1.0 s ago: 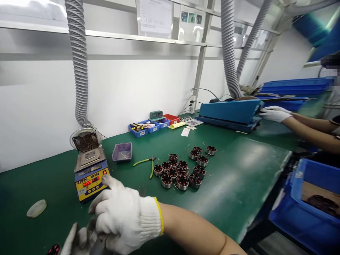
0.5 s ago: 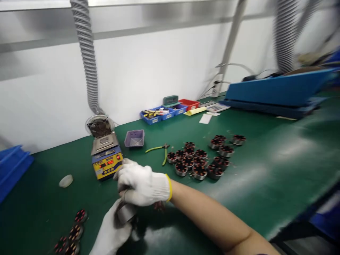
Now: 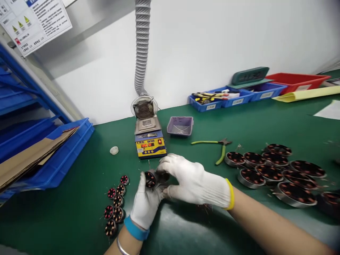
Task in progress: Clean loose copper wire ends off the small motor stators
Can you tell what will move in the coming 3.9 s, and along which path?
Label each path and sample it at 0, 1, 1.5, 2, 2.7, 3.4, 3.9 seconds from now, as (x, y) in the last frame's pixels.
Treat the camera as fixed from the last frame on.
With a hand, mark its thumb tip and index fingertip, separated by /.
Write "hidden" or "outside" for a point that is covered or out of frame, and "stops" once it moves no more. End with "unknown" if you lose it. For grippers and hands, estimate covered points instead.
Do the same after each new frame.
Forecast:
small copper-wound motor stator: (150, 179) hidden hidden (165, 198) (161, 178) (176, 158) hidden
right hand: (166, 185)/(161, 172) (149, 194)/(155, 190) (155, 198)/(160, 193) (163, 186)/(165, 189) (170, 186)/(156, 169) (181, 165)/(173, 154) unknown

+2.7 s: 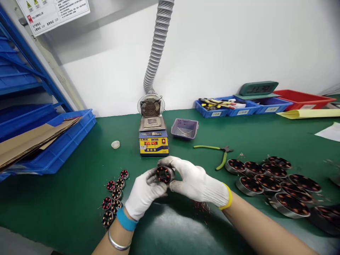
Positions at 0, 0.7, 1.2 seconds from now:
small copper-wound motor stator: (165, 174) (178, 157) hidden
left hand: (168, 183)/(165, 172) (163, 177)/(160, 173) (165, 181)/(163, 174)
right hand: (173, 182)/(160, 166) (183, 164)/(176, 153) unknown

